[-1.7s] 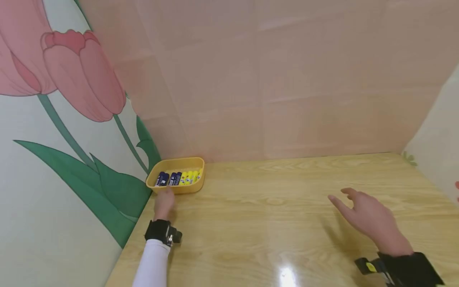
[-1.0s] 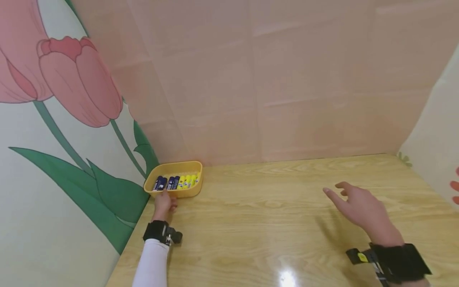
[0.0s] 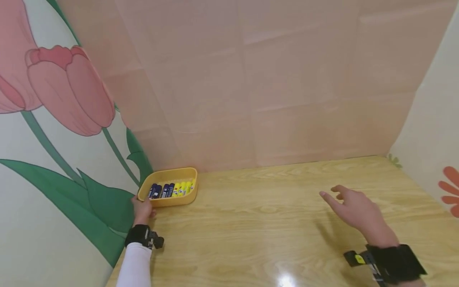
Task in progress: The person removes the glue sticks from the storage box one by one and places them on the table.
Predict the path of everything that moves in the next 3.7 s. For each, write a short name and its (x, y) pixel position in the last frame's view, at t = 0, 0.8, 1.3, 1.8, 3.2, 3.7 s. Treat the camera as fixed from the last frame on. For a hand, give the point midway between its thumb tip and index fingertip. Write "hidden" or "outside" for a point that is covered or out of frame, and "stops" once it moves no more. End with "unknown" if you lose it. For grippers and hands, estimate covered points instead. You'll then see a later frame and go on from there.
yellow plastic storage box: (169, 187) (171, 188) (176, 190) (187, 194) (209, 198) (220, 200)
left hand: (153, 198) (157, 196) (163, 197) (173, 200) (187, 203) (198, 205)

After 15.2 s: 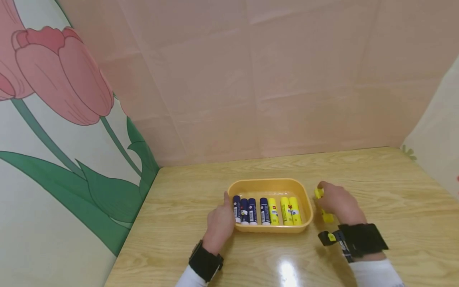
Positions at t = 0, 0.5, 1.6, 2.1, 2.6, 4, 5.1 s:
right hand: (331, 195) (332, 198) (334, 197) (335, 196) (333, 193) (311, 199) (305, 208)

